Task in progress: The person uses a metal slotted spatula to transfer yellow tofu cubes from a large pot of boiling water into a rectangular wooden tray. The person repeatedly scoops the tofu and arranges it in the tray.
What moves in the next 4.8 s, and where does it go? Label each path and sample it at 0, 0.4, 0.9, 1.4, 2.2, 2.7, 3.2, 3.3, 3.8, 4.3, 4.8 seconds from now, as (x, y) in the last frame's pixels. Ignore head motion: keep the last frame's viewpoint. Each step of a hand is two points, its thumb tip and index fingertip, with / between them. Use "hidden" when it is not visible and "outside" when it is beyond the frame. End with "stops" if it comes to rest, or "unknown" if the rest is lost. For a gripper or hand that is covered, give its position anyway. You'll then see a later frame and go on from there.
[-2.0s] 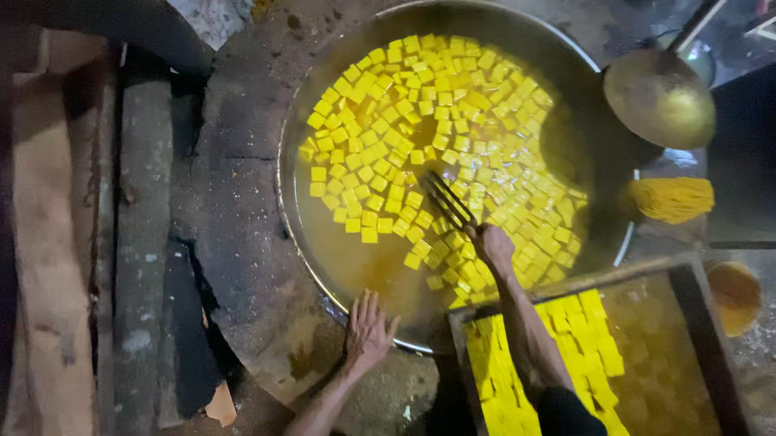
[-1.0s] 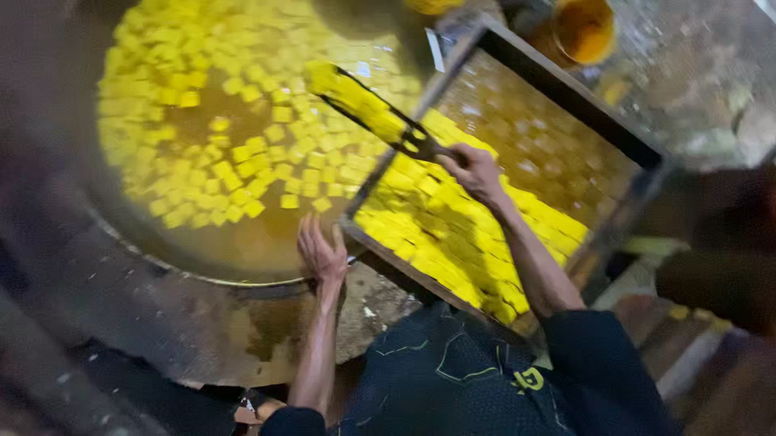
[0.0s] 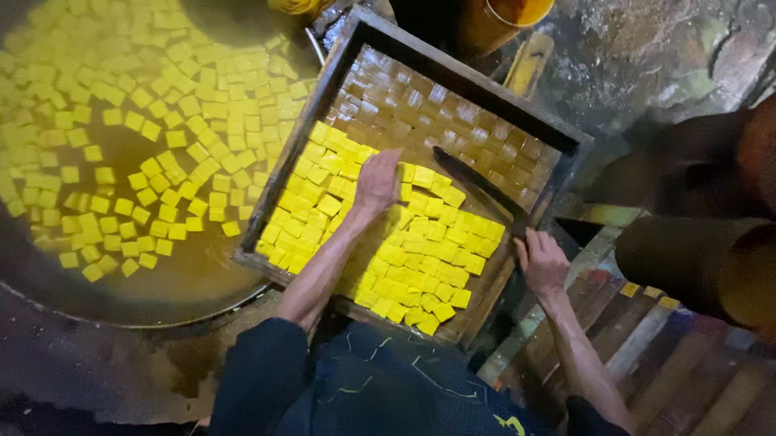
metal slotted spatula: (485, 187) (482, 186) (437, 148) (173, 145) (58, 132) (236, 143) (520, 252) (528, 248) (546, 233) (573, 215) (590, 253)
scoop of yellow tofu cubes: hidden hidden hidden hidden (17, 127) (203, 132) (499, 232) (506, 231) (488, 234) (498, 233) hidden
left hand: (395, 172)/(399, 149) (407, 168)/(413, 147) (246, 236)/(231, 218) (223, 277)/(208, 270) (220, 283)/(210, 279) (228, 282)/(222, 277) (331, 243)/(329, 236) (362, 240)/(361, 233) (457, 224)/(463, 202) (497, 245)/(504, 228) (521, 220)/(532, 212)
right hand: (515, 242)/(526, 232) (516, 235)/(526, 225) (458, 217)/(464, 207) (212, 153)/(239, 145) (97, 137)/(122, 136) (298, 173)/(309, 171) (559, 296)/(572, 289) (566, 298)/(578, 293) (578, 284)/(596, 283) (598, 270)/(616, 269) (596, 311)/(608, 313)

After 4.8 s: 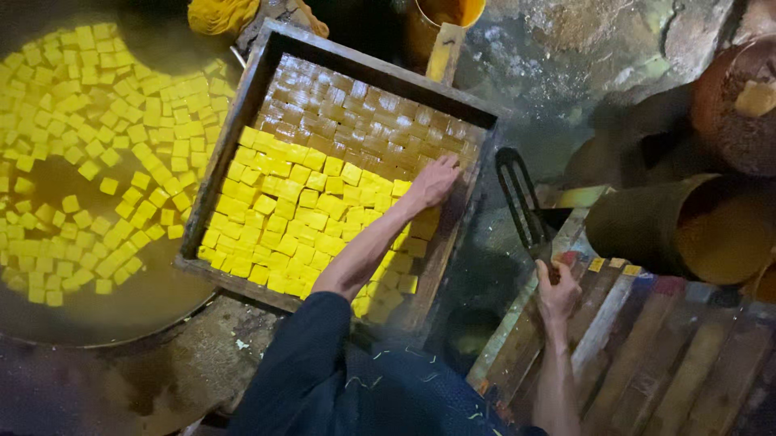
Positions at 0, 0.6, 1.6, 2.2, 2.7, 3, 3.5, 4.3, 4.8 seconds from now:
metal slotted spatula: (524, 206) (488, 163) (66, 201) outside (144, 136) (286, 152) (285, 133) (214, 125) (26, 209)
scoop of yellow tofu cubes: hidden hidden hidden outside (120, 126) (262, 133) (241, 134) hidden hidden
left hand: (451, 184)/(461, 175) (415, 222)/(428, 204) (125, 316)/(115, 313) (144, 321)/(134, 312) (138, 280)/(123, 273) (175, 209)/(159, 194) (220, 133)/(206, 97) (102, 259)/(83, 238) (130, 295)/(115, 293)
right hand: (538, 264)/(552, 264) (511, 220)/(519, 218) (96, 214)/(122, 222) outside/(4, 162) (204, 163)/(225, 155) (322, 178)/(340, 171) (321, 179)/(330, 172) (261, 171)/(262, 159) (78, 226)/(108, 239)

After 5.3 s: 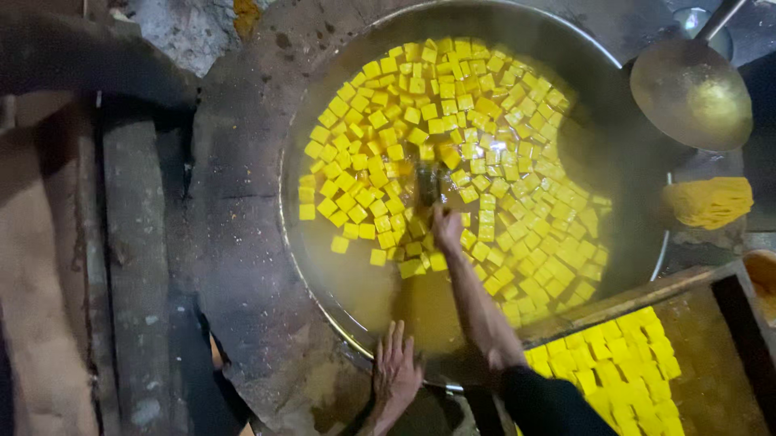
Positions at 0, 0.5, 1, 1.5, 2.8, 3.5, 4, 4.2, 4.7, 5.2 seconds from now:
metal slotted spatula: (429, 184) (409, 114) (452, 185) (455, 111) outside outside (452, 202) (443, 207) (414, 137) (544, 286)
scoop of yellow tofu cubes: hidden (399, 82) (455, 181) (453, 90) outside hidden hidden hidden hidden hidden
scoop of yellow tofu cubes: hidden hidden hidden hidden hidden hidden hidden hidden (403, 108) (538, 253)
left hand: (422, 357)/(409, 336) (412, 352)/(401, 333) (410, 347)/(398, 331) (408, 346)/(398, 331) (621, 394)/(632, 380) (524, 403)/(549, 389) (373, 339)/(362, 318) (374, 352)/(360, 330) (373, 354)/(359, 333) (353, 350)/(343, 330)
right hand: (436, 202)/(435, 215) (427, 158)/(428, 164) (461, 211)/(464, 225) (462, 152)/(459, 159) outside outside (475, 249)/(482, 260) (459, 237)/(471, 247) (434, 173)/(435, 188) (562, 355)/(559, 352)

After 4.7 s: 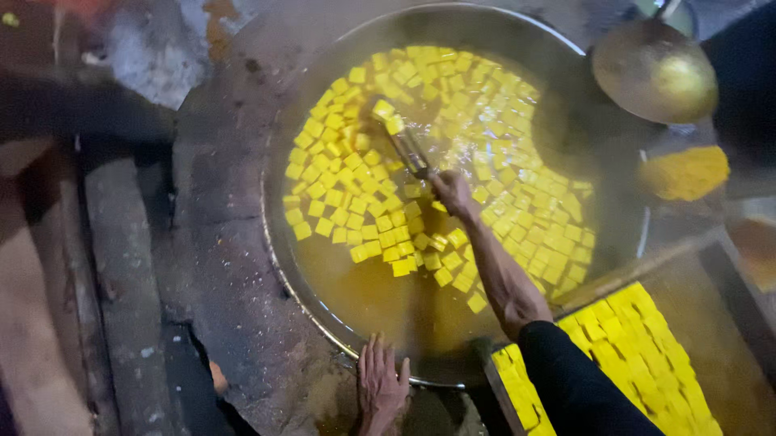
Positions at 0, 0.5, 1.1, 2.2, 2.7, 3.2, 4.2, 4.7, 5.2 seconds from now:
metal slotted spatula: (404, 143) (555, 267) outside (579, 279) (444, 208) (362, 155) (438, 176) (458, 153) (657, 340)
scoop of yellow tofu cubes: (388, 117) (544, 237) outside hidden hidden hidden hidden hidden hidden
scoop of yellow tofu cubes: hidden hidden hidden hidden hidden (356, 137) (433, 165) (455, 146) (654, 326)
left hand: (404, 361)/(387, 342) (384, 360)/(371, 343) (548, 422)/(550, 409) (422, 340)/(412, 324) (371, 356)/(353, 339) (358, 345)/(342, 330) (369, 345)/(355, 329) (365, 338)/(349, 326) (398, 314)/(391, 302)
right hand: (429, 176)/(432, 189) (583, 329)/(580, 326) outside (597, 365)/(590, 358) (477, 236)/(494, 236) (383, 182)/(392, 191) (444, 197)/(457, 202) (481, 211)/(478, 215) (679, 391)/(686, 395)

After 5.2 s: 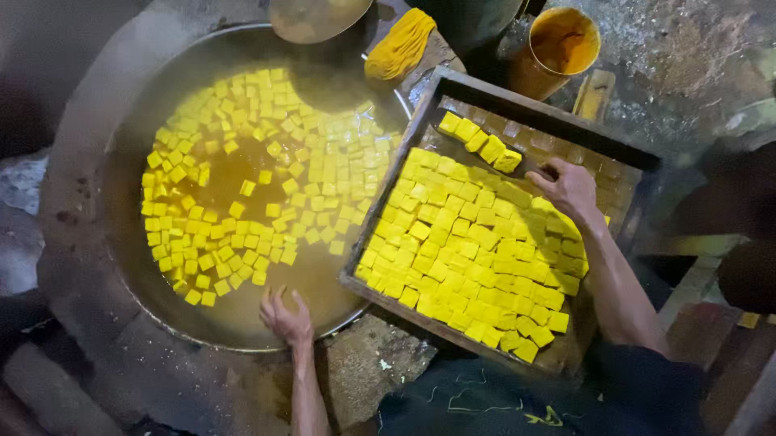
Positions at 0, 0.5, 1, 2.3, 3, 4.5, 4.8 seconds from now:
metal slotted spatula: (491, 149) (502, 139) (537, 142) (268, 185) (243, 166) (258, 180) (197, 189)
scoop of yellow tofu cubes: hidden hidden hidden hidden (206, 150) (256, 186) (177, 191)
left hand: (296, 293)/(283, 288) (420, 162)/(419, 148) (448, 139)/(450, 125) (281, 315)/(264, 314) (282, 314)/(273, 313) (270, 309)/(258, 307) (266, 314)/(256, 312)
right hand: (528, 175)/(541, 172) (540, 183)/(552, 173) (573, 187)/(587, 182) (294, 190)/(319, 188) (278, 183)/(295, 186) (282, 179)/(300, 172) (227, 191)/(240, 183)

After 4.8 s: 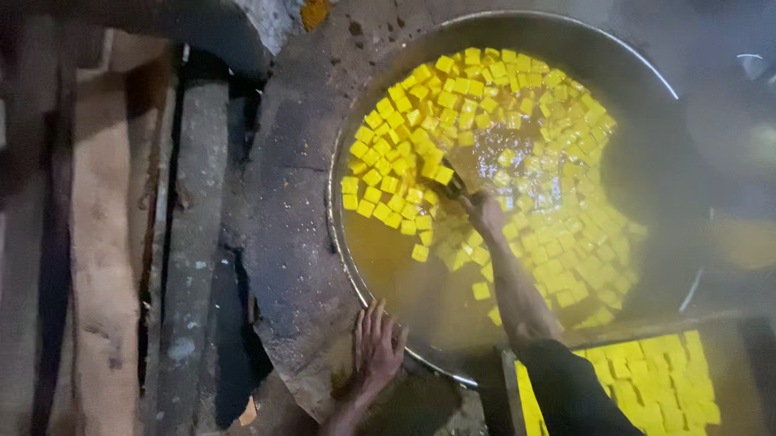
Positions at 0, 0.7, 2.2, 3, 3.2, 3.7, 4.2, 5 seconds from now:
metal slotted spatula: (444, 173) (621, 306) outside (498, 192) (441, 200) (499, 215) (526, 231) (532, 133)
scoop of yellow tofu cubes: (432, 159) (614, 289) hidden hidden hidden hidden hidden hidden
scoop of yellow tofu cubes: hidden hidden hidden hidden (427, 188) (502, 212) (522, 220) (533, 102)
left hand: (404, 330)/(392, 314) (396, 306)/(389, 297) (555, 387)/(558, 364) (418, 343)/(401, 319) (421, 339)/(404, 318) (431, 353)/(415, 328) (435, 362)/(408, 328) (427, 348)/(401, 317)
right hand: (462, 201)/(471, 205) (636, 379)/(643, 382) outside (519, 216)/(533, 217) (458, 217)/(468, 222) (524, 265)/(526, 272) (534, 261)/(543, 277) (531, 187)/(530, 191)

